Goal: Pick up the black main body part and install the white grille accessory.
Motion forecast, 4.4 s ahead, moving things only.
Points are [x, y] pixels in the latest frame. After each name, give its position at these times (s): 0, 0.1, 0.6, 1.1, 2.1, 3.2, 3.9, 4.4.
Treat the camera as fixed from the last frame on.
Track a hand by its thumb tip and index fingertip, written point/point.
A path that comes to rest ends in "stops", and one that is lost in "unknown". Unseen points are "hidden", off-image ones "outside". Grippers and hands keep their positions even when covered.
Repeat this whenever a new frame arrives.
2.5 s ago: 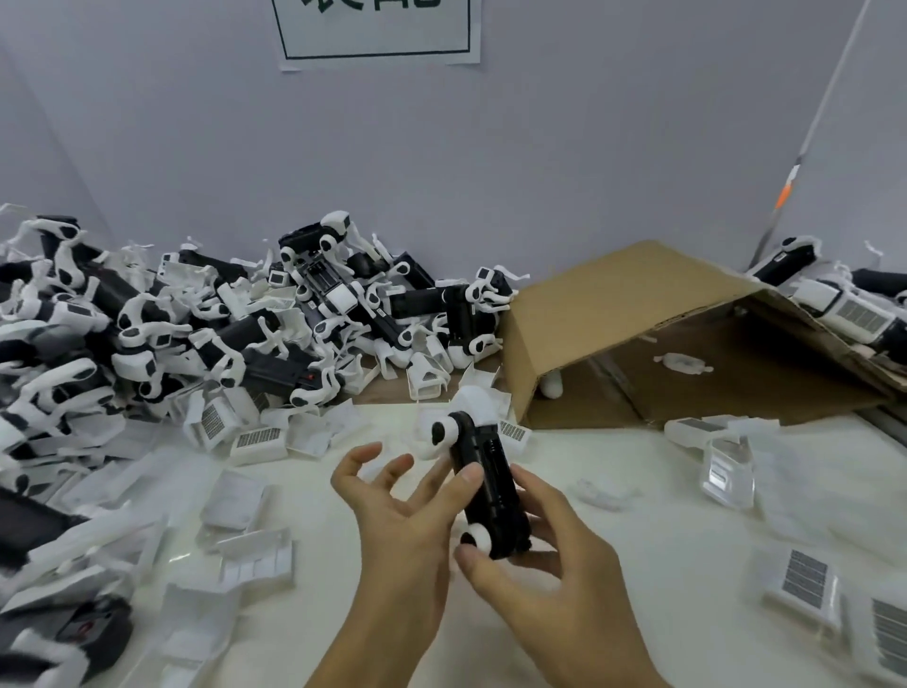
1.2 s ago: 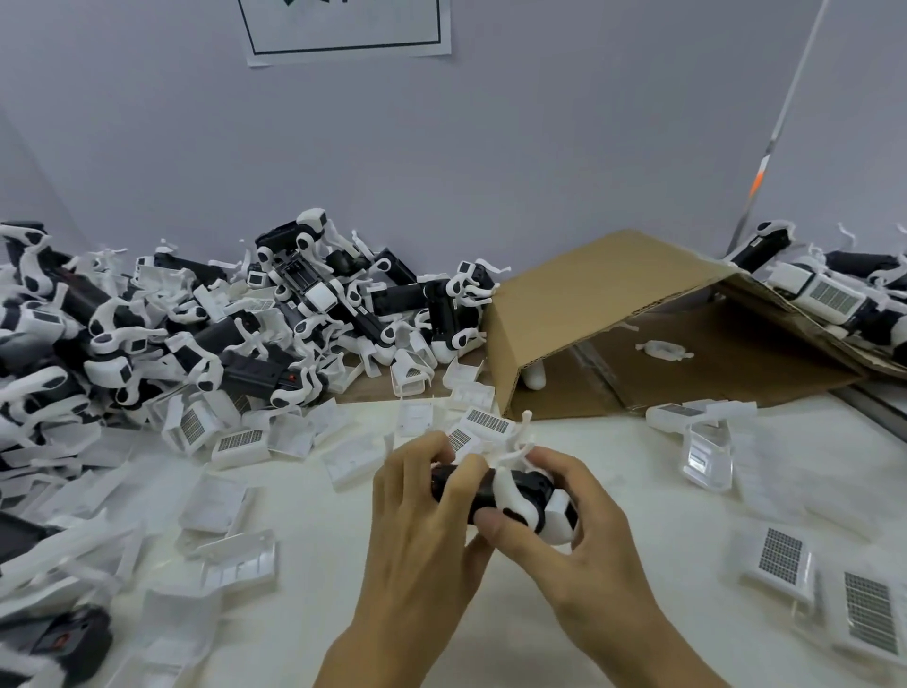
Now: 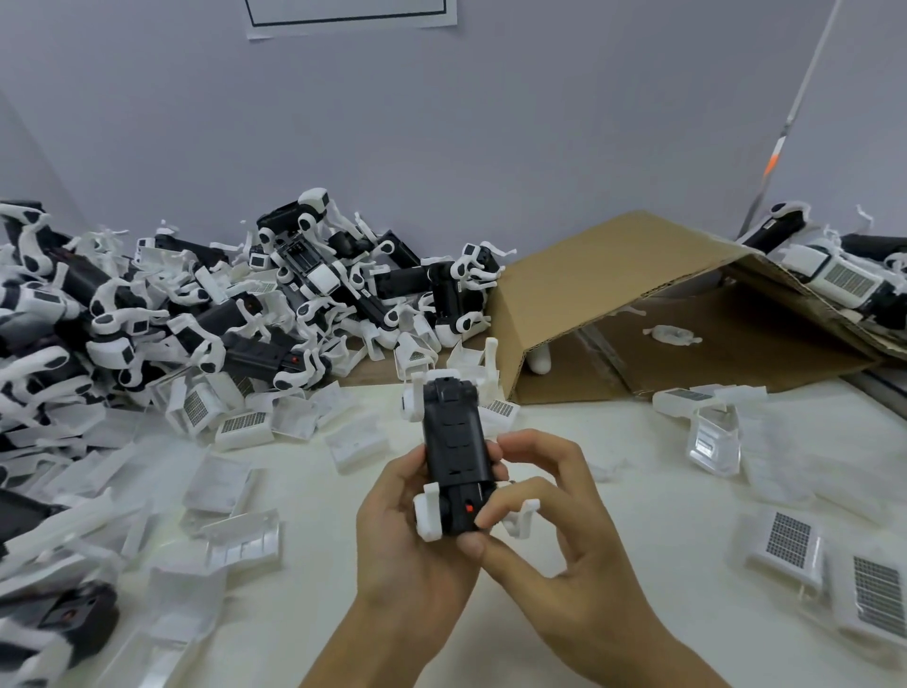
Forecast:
black and white robot dog body: [458, 454] [456, 452] [456, 449] [469, 446] [554, 441] [520, 467] [526, 462] [522, 458]
white grille cover: hidden hidden hidden hidden [471, 421] [423, 462] [508, 466] [488, 458]
left hand: [436, 443]/[496, 438] [434, 444]/[495, 439] [433, 441]/[493, 438] [492, 447]/[465, 407] [448, 434]/[461, 398] [430, 444]/[441, 429] [487, 457]/[506, 428] [493, 448]/[507, 444]
right hand: [459, 547]/[473, 521] [459, 545]/[467, 516] [462, 540]/[466, 515] [539, 496]/[500, 430] [566, 440]/[534, 424] [529, 464]/[500, 451] [535, 465]/[506, 438] [524, 452]/[502, 435]

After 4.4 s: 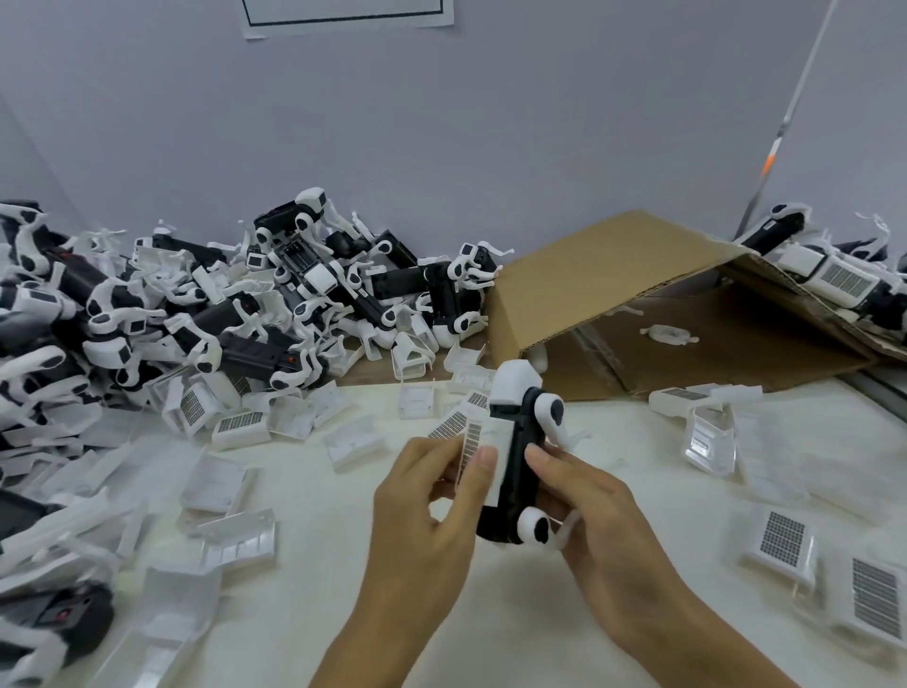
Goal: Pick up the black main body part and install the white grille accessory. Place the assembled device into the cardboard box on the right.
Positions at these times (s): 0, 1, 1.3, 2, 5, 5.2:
black and white robot dog body: [516, 457] [504, 465] [520, 475] [512, 468] hidden hidden
white grille cover: [482, 457] [498, 485] [521, 486] [513, 478] hidden hidden
black and white robot dog body: hidden hidden hidden hidden [499, 443] [482, 431]
left hand: [487, 447]/[501, 443] [553, 497]/[488, 430] [522, 479]/[527, 439] [526, 478]/[513, 432] [528, 461]/[523, 435] [481, 432]/[498, 426]
right hand: [518, 452]/[497, 434] [533, 450]/[497, 446] [546, 449]/[510, 463] [531, 464]/[491, 455] [489, 481]/[502, 407] [472, 525]/[485, 442]

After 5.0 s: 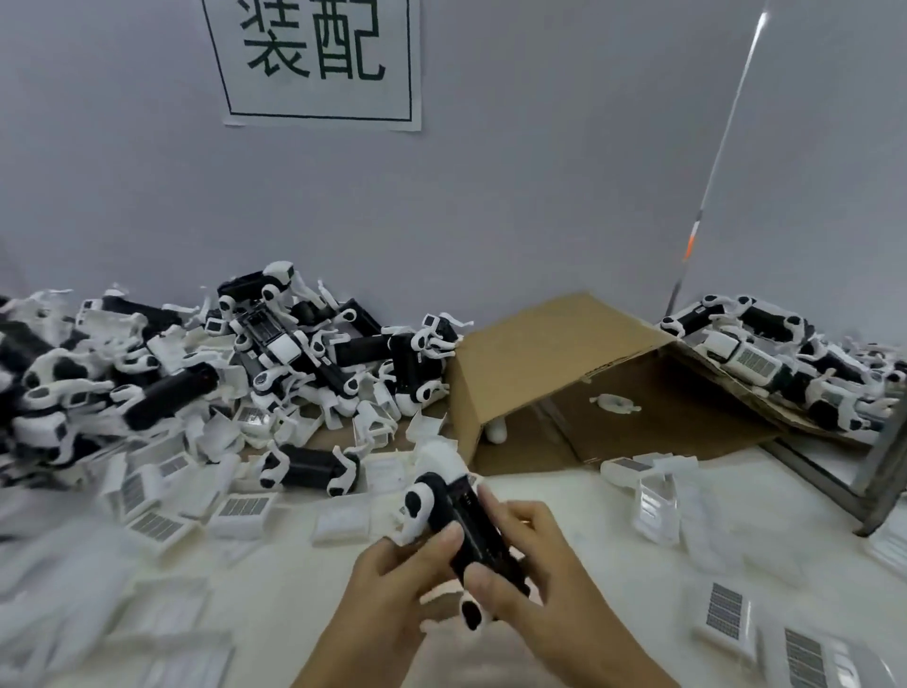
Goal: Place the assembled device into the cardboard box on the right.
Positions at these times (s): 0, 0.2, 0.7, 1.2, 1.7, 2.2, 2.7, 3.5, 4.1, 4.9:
black and white robot dog body: [465, 528] [448, 516] [455, 513] [495, 547] [468, 516] [446, 519] [439, 516] [428, 515] [524, 499] [482, 511]
white grille cover: [342, 521] [342, 521] [342, 521] [342, 521] [342, 521] [342, 521] [342, 521] [342, 521] [389, 530] [445, 541]
left hand: [493, 549]/[487, 517] [448, 517]/[463, 508] [483, 530]/[477, 497] [466, 585]/[468, 495] [492, 542]/[452, 512] [419, 508]/[483, 498] [415, 506]/[481, 505] [410, 506]/[470, 504] [361, 543]/[368, 489] [469, 523]/[464, 484]
right hand: [456, 571]/[467, 488] [439, 621]/[451, 527] [449, 597]/[454, 522] [465, 608]/[506, 515] [575, 513]/[509, 495] [447, 622]/[459, 579] [439, 615]/[450, 592] [453, 584]/[454, 555] [506, 522]/[503, 518] [490, 532]/[467, 512]

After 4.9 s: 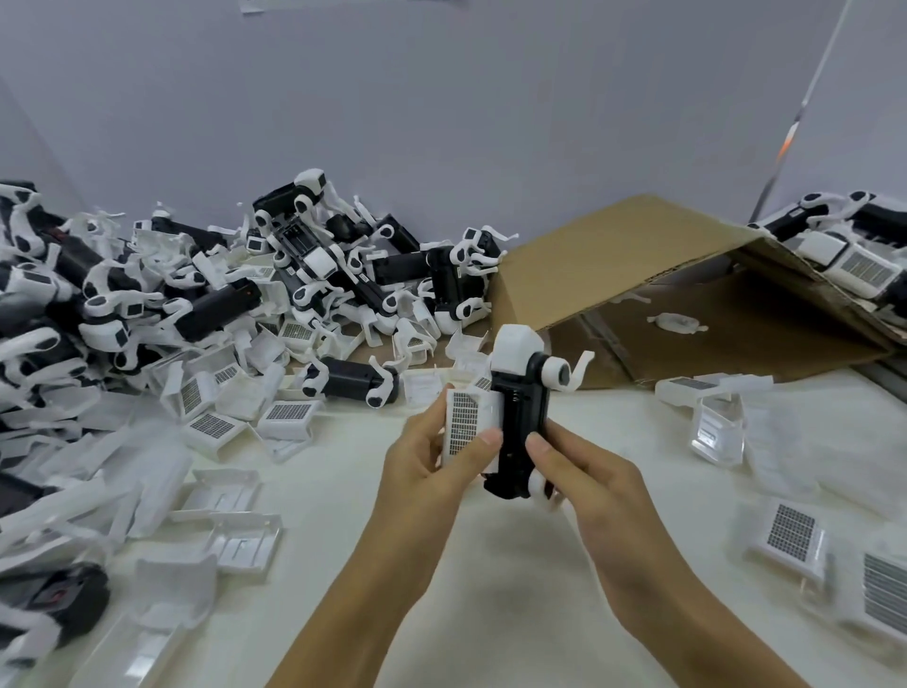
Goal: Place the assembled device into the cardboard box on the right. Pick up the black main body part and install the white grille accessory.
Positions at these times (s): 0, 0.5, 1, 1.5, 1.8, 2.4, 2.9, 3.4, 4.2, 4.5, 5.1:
black and white robot dog body: [517, 414] [517, 415] [524, 432] [545, 436] [554, 459] [540, 434] [538, 452] [534, 459] [532, 439] [531, 435] [561, 471]
white grille cover: [471, 428] [497, 418] [515, 452] [545, 471] [557, 473] [541, 454] [540, 464] [536, 468] [531, 451] [524, 438] [553, 449]
left hand: [504, 427]/[500, 389] [515, 437]/[493, 393] [559, 471]/[501, 381] [535, 446]/[515, 387] [546, 452]/[517, 429] [529, 438]/[491, 367] [531, 434]/[496, 404] [536, 429]/[492, 405] [551, 451]/[521, 418] [520, 438]/[518, 415] [398, 415]/[379, 349]
right hand: [526, 436]/[501, 414] [534, 439]/[514, 407] [532, 419]/[506, 413] [573, 429]/[541, 405] [582, 428]/[541, 433] [563, 427]/[532, 399] [566, 434]/[521, 429] [555, 432]/[516, 437] [568, 409]/[539, 395] [511, 463]/[533, 400] [549, 451]/[550, 467]

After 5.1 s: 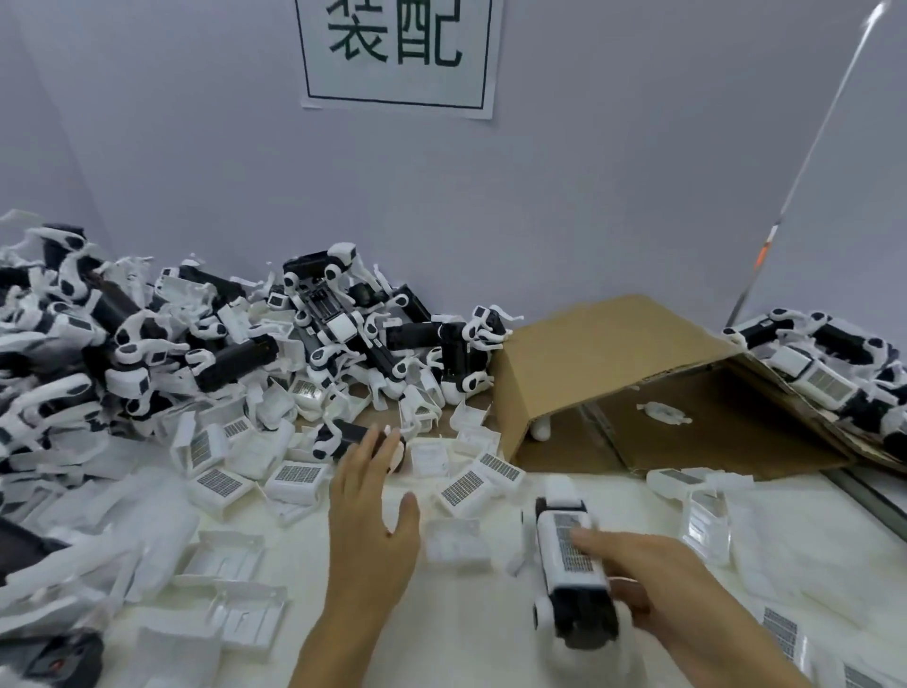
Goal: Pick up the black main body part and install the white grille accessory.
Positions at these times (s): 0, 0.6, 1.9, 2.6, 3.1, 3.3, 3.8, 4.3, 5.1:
black and white robot dog body: [571, 565] [874, 310] hidden hidden hidden hidden hidden hidden hidden
black and white robot dog body: [354, 443] [366, 466] [502, 494] [542, 532] [514, 505] [462, 489] [474, 499] [474, 502] [508, 528]
left hand: [408, 490]/[399, 425] [386, 513]/[371, 476] [519, 495]/[523, 480] [511, 552]/[521, 490] [526, 524]/[495, 491] [434, 470]/[472, 469] [445, 476]/[491, 464] [443, 483]/[491, 470] [473, 479]/[488, 488]
right hand: [560, 544]/[559, 559] [815, 314]/[790, 336] [473, 570]/[503, 486] [503, 557]/[547, 482] [632, 526]/[571, 467] [496, 612]/[520, 514] [480, 594]/[487, 572] [475, 597]/[481, 556] [522, 541]/[495, 520]

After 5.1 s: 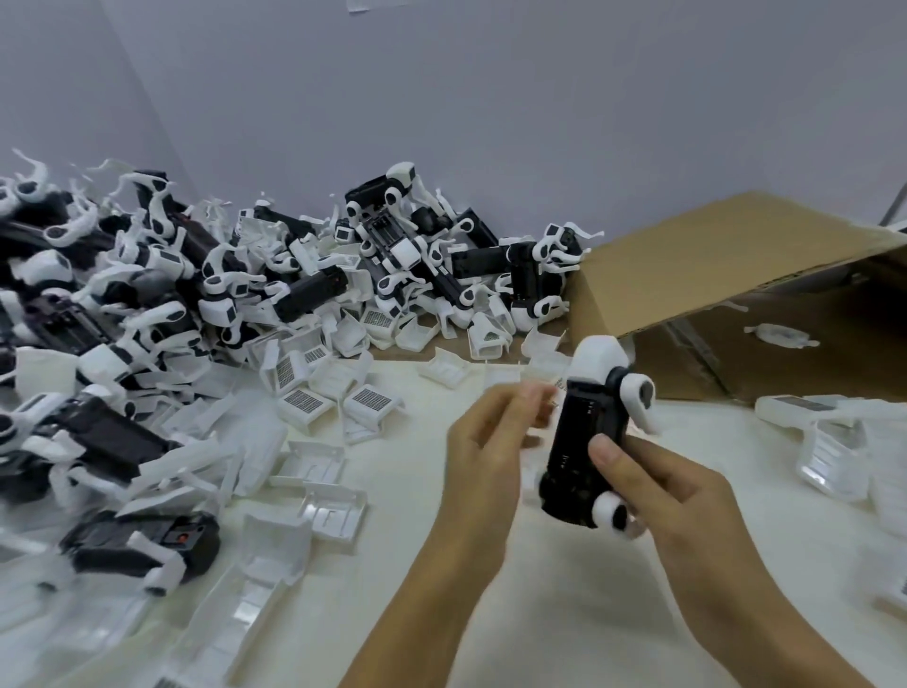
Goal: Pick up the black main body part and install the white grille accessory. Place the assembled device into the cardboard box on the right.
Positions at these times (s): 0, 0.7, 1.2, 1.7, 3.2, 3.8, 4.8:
black and white robot dog body: [587, 437] [625, 420] [653, 406] [627, 413] [606, 447] [613, 437] [663, 463]
white grille cover: [371, 404] [444, 373] [575, 386] [584, 433] [613, 458] [620, 446] [664, 440]
left hand: [546, 387]/[564, 398] [427, 362]/[428, 350] [582, 431]/[545, 335] [616, 416]/[584, 376] [612, 418]/[611, 435] [607, 441]/[610, 405] [523, 419]/[514, 386]
right hand: [604, 450]/[572, 431] [651, 429]/[599, 417] [652, 429]/[637, 396] [635, 433]/[596, 397] [625, 429]/[603, 420] [631, 434]/[597, 416] [653, 438]/[670, 462]

